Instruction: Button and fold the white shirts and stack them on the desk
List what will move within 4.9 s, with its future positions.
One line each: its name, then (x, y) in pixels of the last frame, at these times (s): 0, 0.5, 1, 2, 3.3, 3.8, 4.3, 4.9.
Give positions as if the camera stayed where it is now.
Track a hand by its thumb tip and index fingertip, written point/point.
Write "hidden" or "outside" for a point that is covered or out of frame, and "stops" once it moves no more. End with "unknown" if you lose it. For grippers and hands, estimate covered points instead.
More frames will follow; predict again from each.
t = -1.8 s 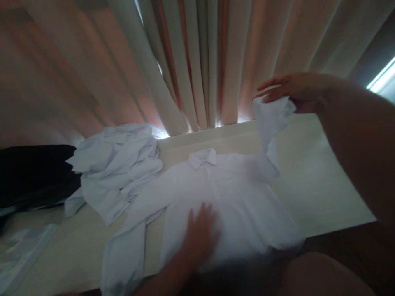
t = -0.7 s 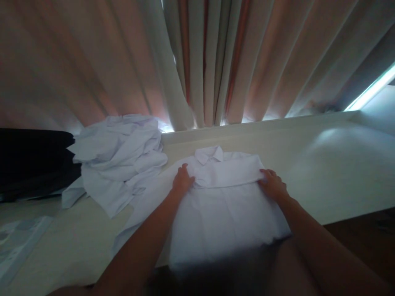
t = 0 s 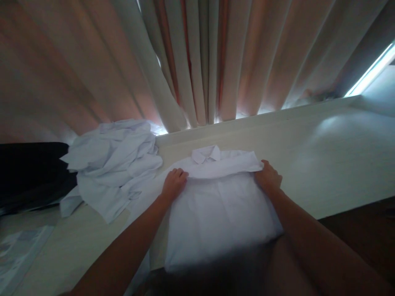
white long-sleeved shirt: (219, 206) (221, 207) (218, 207) (217, 206) (218, 204) (216, 205) (217, 213) (236, 206)
left hand: (185, 180)/(188, 178) (185, 192)/(195, 185) unknown
right hand: (259, 169)/(262, 162) (257, 179)/(252, 169) (245, 171)/(248, 162) unknown

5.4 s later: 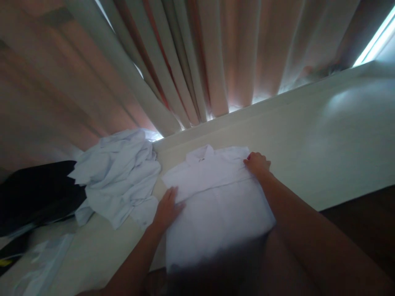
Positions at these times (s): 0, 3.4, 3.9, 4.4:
white long-sleeved shirt: (215, 206) hidden hidden (187, 209)

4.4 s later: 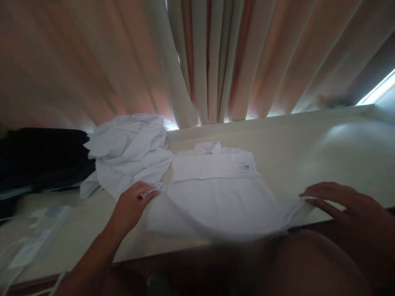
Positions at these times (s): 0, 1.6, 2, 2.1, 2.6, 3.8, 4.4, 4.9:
white long-sleeved shirt: (217, 197) (215, 193) (213, 206) (211, 211) (228, 206) (217, 199) (215, 207) (214, 214)
left hand: (158, 191)/(158, 193) (173, 194)/(172, 191) unknown
right hand: (312, 198)/(308, 197) (200, 259)/(191, 232) (204, 268)/(191, 252) (202, 276)/(191, 255) (259, 204)/(245, 205) (230, 197)/(228, 182) (224, 197)/(220, 184) (249, 228)/(230, 215)

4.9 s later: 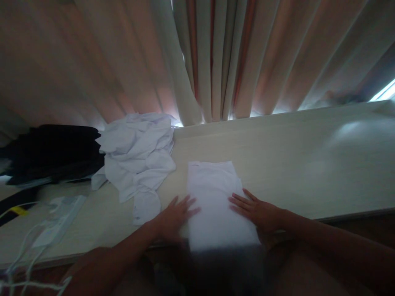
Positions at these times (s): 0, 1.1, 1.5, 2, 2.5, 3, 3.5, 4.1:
white long-sleeved shirt: (216, 207) (216, 188) (213, 185) (211, 182) (225, 177) (253, 152) (271, 132) (273, 132)
left hand: (187, 230)/(199, 211) (193, 178)/(192, 189) (203, 185)/(205, 175) (198, 182)/(196, 172) (196, 185)/(196, 174) (196, 188)/(195, 179) stops
right hand: (250, 222)/(232, 209) (236, 171)/(233, 183) (219, 191)/(219, 176) (222, 184)/(223, 170) (225, 191)/(218, 181) (237, 168)/(234, 159) (259, 144)/(256, 139) (243, 152)/(245, 148)

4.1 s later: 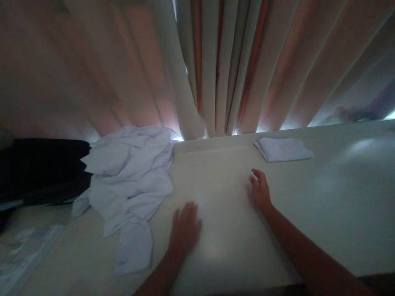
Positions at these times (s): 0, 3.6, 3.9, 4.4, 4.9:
white long-sleeved shirt: hidden (179, 276) outside outside outside
right hand: (253, 176)/(254, 171) (249, 259)/(248, 243) (248, 281)/(239, 260) outside outside

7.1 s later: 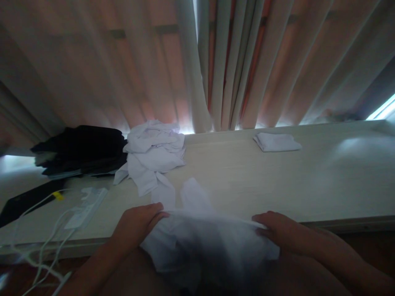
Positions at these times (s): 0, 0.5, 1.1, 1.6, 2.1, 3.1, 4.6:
white long-sleeved shirt: (210, 243) (210, 226) (209, 222) (204, 225) (207, 226) (203, 225) (205, 221)
left hand: (165, 214)/(158, 221) (155, 188)/(150, 196) (176, 186)/(175, 186) (165, 205)/(162, 209) (181, 201)/(183, 203) (204, 209)/(201, 214) (207, 215)/(205, 224)
right hand: (261, 233)/(256, 234) (272, 193)/(266, 197) (240, 191)/(237, 194) (236, 194)/(234, 193) (230, 200)/(227, 196) (210, 222)/(205, 213) (210, 221)/(210, 219)

